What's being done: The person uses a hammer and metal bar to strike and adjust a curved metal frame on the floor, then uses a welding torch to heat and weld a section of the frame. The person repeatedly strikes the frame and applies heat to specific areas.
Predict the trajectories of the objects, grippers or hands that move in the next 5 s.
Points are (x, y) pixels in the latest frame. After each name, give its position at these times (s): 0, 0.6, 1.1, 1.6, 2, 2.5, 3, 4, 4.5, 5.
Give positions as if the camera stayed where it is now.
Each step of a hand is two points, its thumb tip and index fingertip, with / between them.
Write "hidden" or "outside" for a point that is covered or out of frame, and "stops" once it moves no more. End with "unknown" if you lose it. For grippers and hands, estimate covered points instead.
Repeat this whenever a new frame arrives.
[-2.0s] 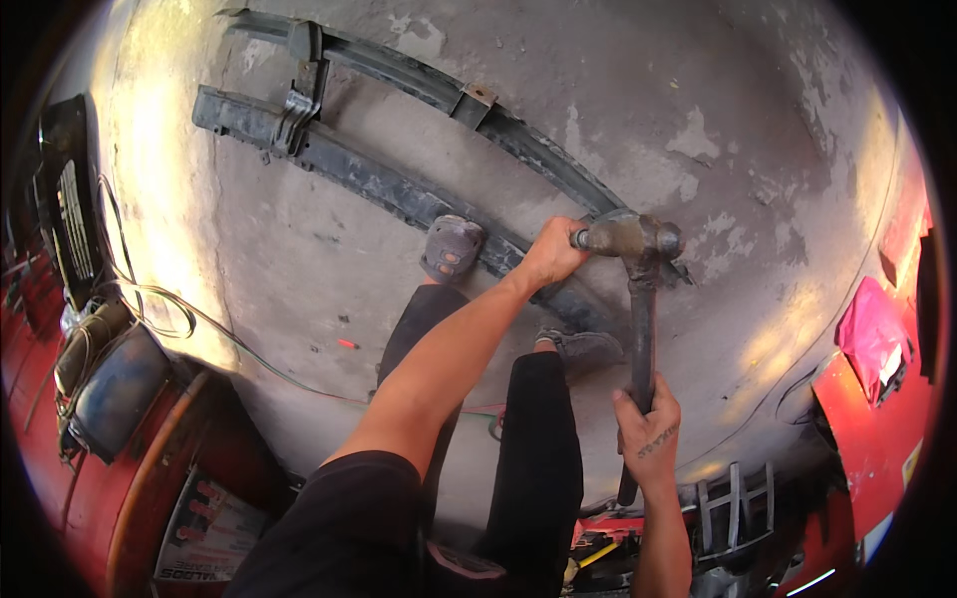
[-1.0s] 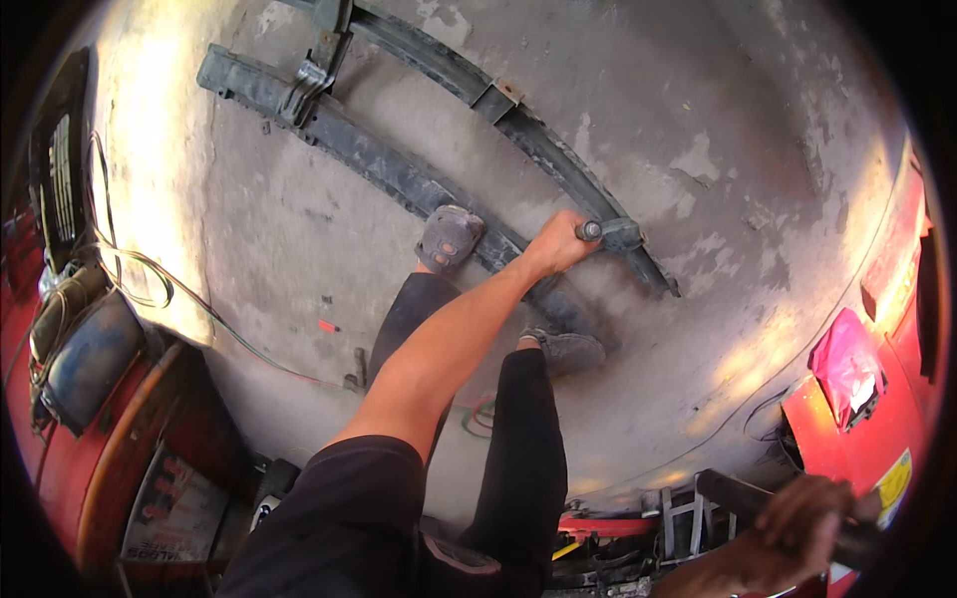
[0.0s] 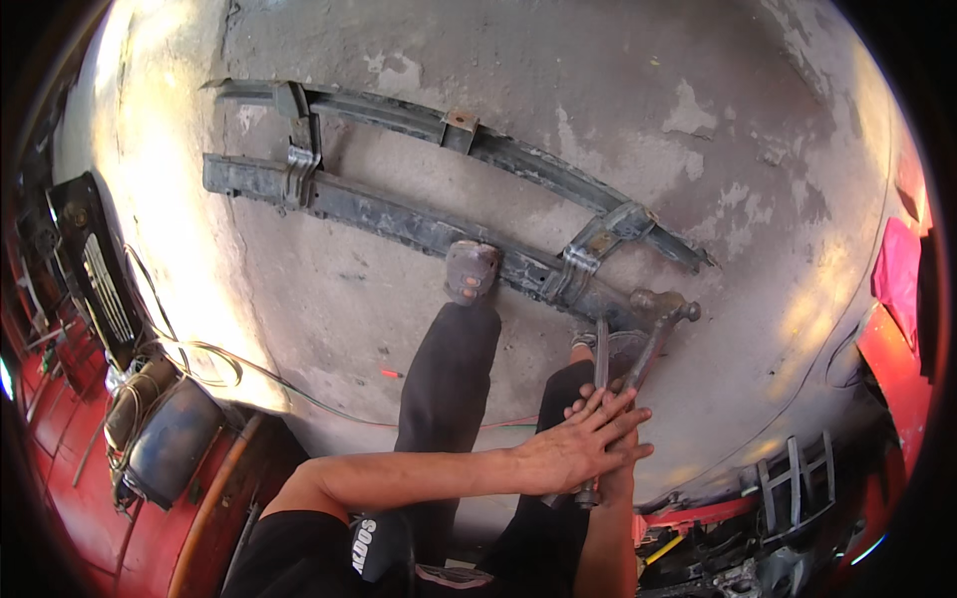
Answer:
ball-peen hammer: (640, 371) (542, 443) (517, 412) (527, 435) (535, 436) (510, 446) (501, 448) (500, 443) (496, 450) (515, 447)
long steel chisel bar: (600, 386) (501, 464) (487, 441) (505, 446) (513, 446) (490, 454) (481, 462) (486, 454) (485, 458) (499, 458)
curved metal bumper frame: (446, 182) (452, 184) (467, 283) (471, 316) (480, 316) (435, 322) (399, 325) (436, 322) (479, 306) (479, 300)
left hand: (595, 478)/(645, 445) (513, 176)/(511, 155) (409, 291)/(419, 277) (411, 369)/(425, 346) (412, 369)/(430, 346) (430, 383)/(451, 360) (442, 382)/(452, 364) (446, 387)/(463, 365) (451, 373)/(460, 352) (452, 371)/(455, 352)
right hand: (618, 396)/(615, 383) (497, 490)/(512, 478) (483, 455)/(495, 445) (503, 454)/(513, 445) (510, 449)/(520, 440) (487, 461)/(498, 454) (480, 475)/(491, 467) (480, 464)/(490, 456) (478, 475)/(483, 466) (491, 472)/(498, 465)

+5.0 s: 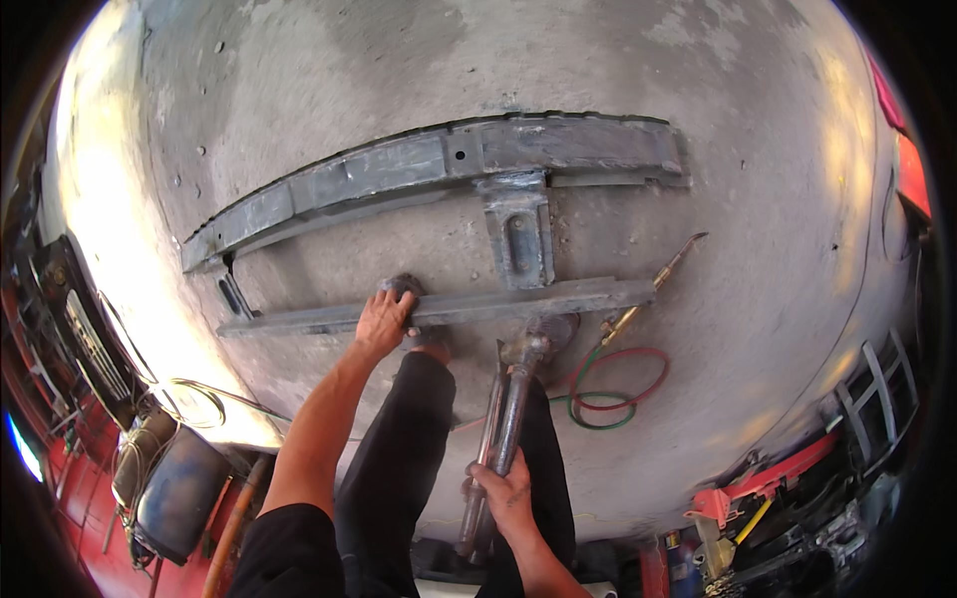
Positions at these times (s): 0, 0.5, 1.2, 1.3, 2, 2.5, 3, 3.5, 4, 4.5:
ball-peen hammer: (511, 419) (526, 414) (548, 407) (556, 410) (612, 371) hidden (747, 184) (656, 310) (579, 365) (594, 361)
long steel chisel bar: (486, 441) (499, 435) (519, 420) (520, 394) (548, 299) (557, 290) (570, 290) (549, 306) (494, 300) (495, 305)
left hand: (412, 331)/(408, 301) (393, 317)/(403, 296) (525, 439)/(521, 441) (522, 418)/(520, 421) (546, 313)/(562, 324) (556, 312)/(572, 327) (563, 317)/(581, 339) (546, 335)/(549, 349) (497, 322)/(512, 334) (492, 326)/(515, 338)
right hand: (476, 467)/(489, 455) (483, 474)/(499, 461) (504, 462)/(518, 450) (515, 463)/(527, 451) (568, 436)/(581, 424) (739, 338)/(770, 286) (668, 318)/(671, 300) (625, 376)/(631, 368) (566, 404)/(572, 397) (583, 397)/(591, 393)

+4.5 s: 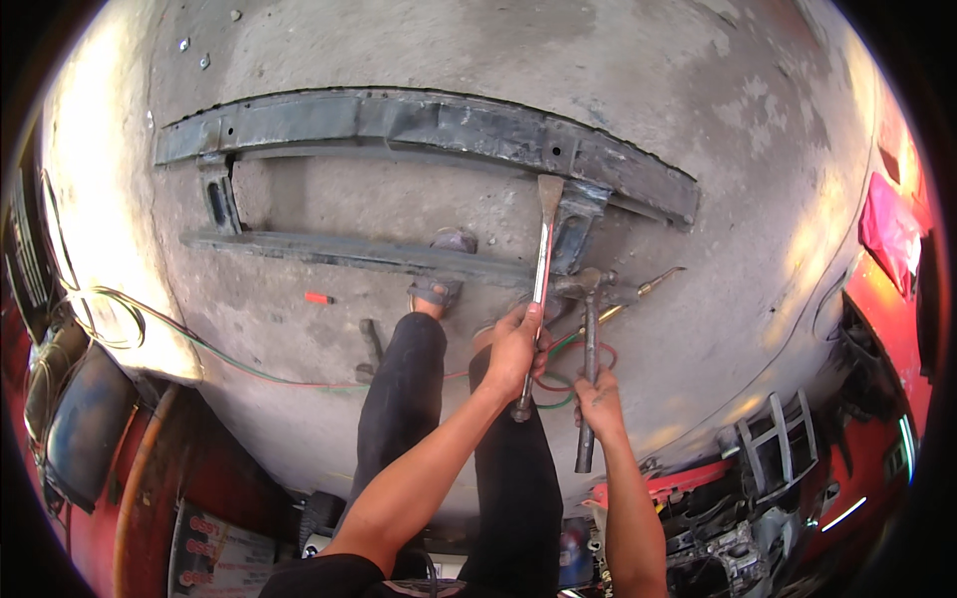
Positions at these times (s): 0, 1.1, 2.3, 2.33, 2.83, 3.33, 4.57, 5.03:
ball-peen hammer: (591, 351) (574, 353) (883, 374) (872, 356) (766, 255) (880, 455) (525, 354) (510, 275)
long steel chisel bar: (540, 287) (568, 289) (578, 291) (577, 290) (581, 302) (564, 291) (465, 285) (455, 261)
left hand: (535, 305)/(548, 319) (568, 308)/(572, 328) (570, 315)/(574, 334) (571, 316)/(575, 334) (573, 329)/(579, 340) (559, 317)/(564, 335) (472, 305)/(488, 319) (448, 251)/(472, 269)
right hand: (578, 379)/(581, 377) (559, 383)/(563, 381) (836, 335)/(827, 320) (831, 317)/(822, 308) (713, 321)/(716, 314) (880, 426)/(887, 385) (518, 395)/(520, 385) (498, 292)/(484, 287)

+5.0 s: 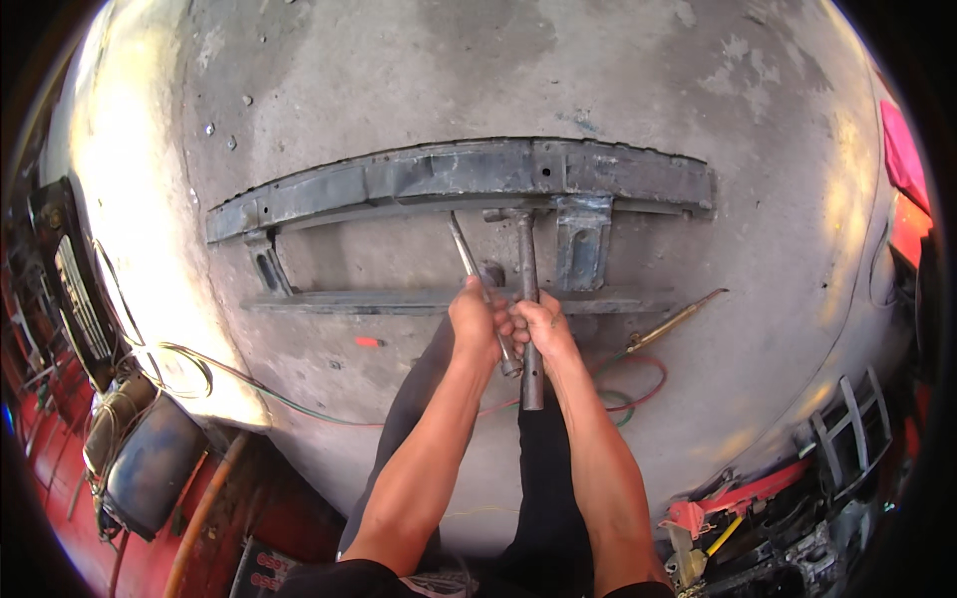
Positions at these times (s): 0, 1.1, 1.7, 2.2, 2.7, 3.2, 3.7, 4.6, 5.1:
ball-peen hammer: (529, 287) (651, 417) (723, 266) hidden (834, 164) hidden (826, 147) hidden (718, 194)
long steel chisel bar: (476, 281) (592, 282) (619, 234) (632, 231) (640, 240) (630, 231) (641, 239) (642, 235) (635, 254)
left hand: (468, 273)/(493, 287) (595, 314)/(606, 321) (627, 261)/(635, 269) (644, 264)/(650, 273) (646, 277)/(651, 290) (641, 266)/(644, 278) (653, 279)/(657, 293) (653, 268)/(659, 287) (648, 283)/(652, 297)
right hand: (518, 304)/(507, 302) (633, 452)/(642, 445) (699, 360)/(707, 326) (805, 172)/(816, 157) (797, 274)/(800, 247) unknown

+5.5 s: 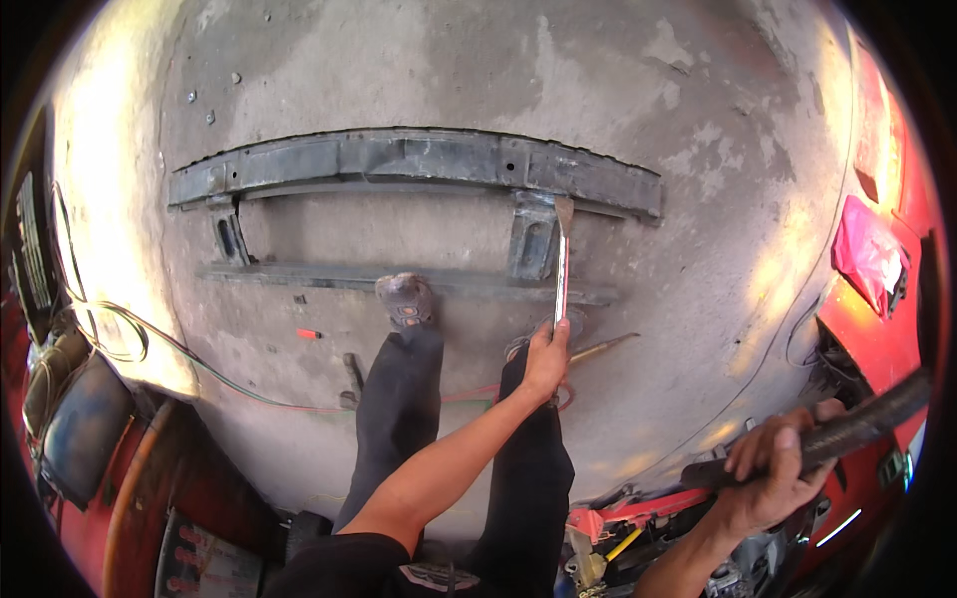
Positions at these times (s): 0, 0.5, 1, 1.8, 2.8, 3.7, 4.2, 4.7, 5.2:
ball-peen hammer: (860, 425) (668, 277) (819, 286) (751, 251) (820, 269) (795, 261) (727, 260) (620, 287) (616, 282)
long steel chisel bar: (561, 295) (563, 305) (560, 291) (555, 291) (530, 289) (558, 291) (556, 290) (552, 294) (542, 288)
left hand: (567, 315)/(569, 333) (568, 338)/(567, 353) (565, 320)/(572, 339) (556, 320)/(564, 342) (532, 314)/(542, 335) (560, 314)/(564, 339) (559, 317)/(564, 342) (554, 319)/(560, 341) (542, 312)/(555, 337)
right hand: (792, 427)/(818, 393) (656, 328)/(657, 313) (752, 359)/(763, 333) (706, 339)/(716, 316) (704, 298)/(727, 275) (688, 303)/(705, 288) (691, 345)/(699, 320) (627, 347)/(630, 328) (607, 351)/(612, 332)

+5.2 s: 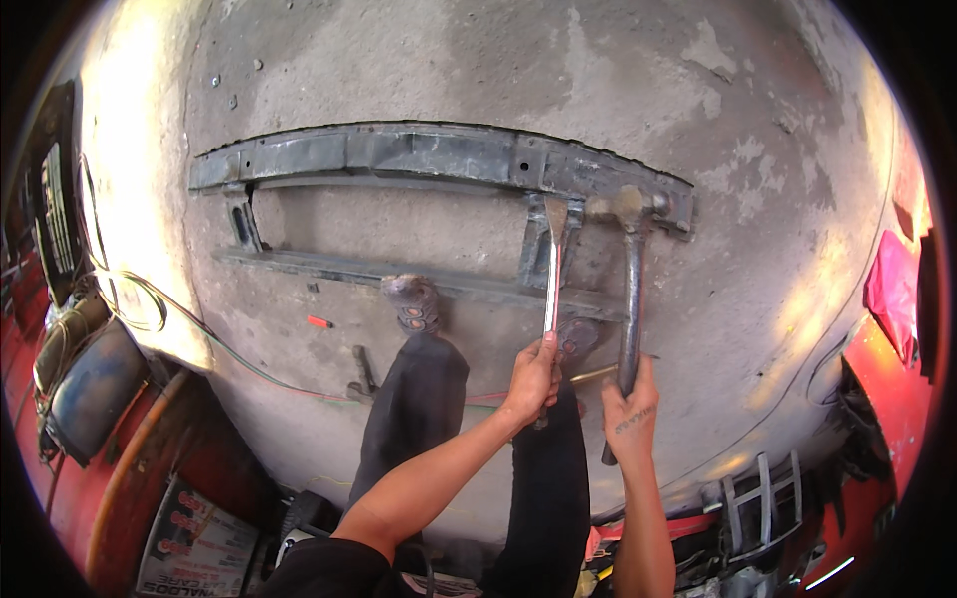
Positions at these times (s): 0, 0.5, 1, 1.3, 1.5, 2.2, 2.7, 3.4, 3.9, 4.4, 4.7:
ball-peen hammer: (631, 306) (609, 352) (587, 327) (575, 323) (564, 309) (483, 371) (242, 366) (159, 169) (42, 180) (114, 143) (64, 185)
long steel chisel bar: (552, 303) (551, 332) (539, 310) (449, 326) (333, 350) (160, 387) (211, 275) (216, 262) (219, 265) (232, 259) (239, 257)
left hand: (549, 330)/(561, 358) (548, 367)/(557, 388) (537, 345)/(545, 360) (458, 363)/(461, 374) (342, 380)/(351, 386) (168, 408)/(181, 413) (206, 293)/(221, 299) (208, 284)/(222, 292) (212, 285)/(227, 294) (223, 287)/(238, 295) (229, 290)/(245, 295)
right hand: (612, 381)/(621, 360) (590, 405)/(595, 392) (571, 381)/(583, 366) (572, 377)/(593, 347) (557, 362)/(582, 328) (465, 392)/(475, 395) (231, 412)/(245, 405) (160, 233)/(167, 217) (67, 186)/(75, 155) (123, 234)/(132, 206) (102, 204)/(109, 177)

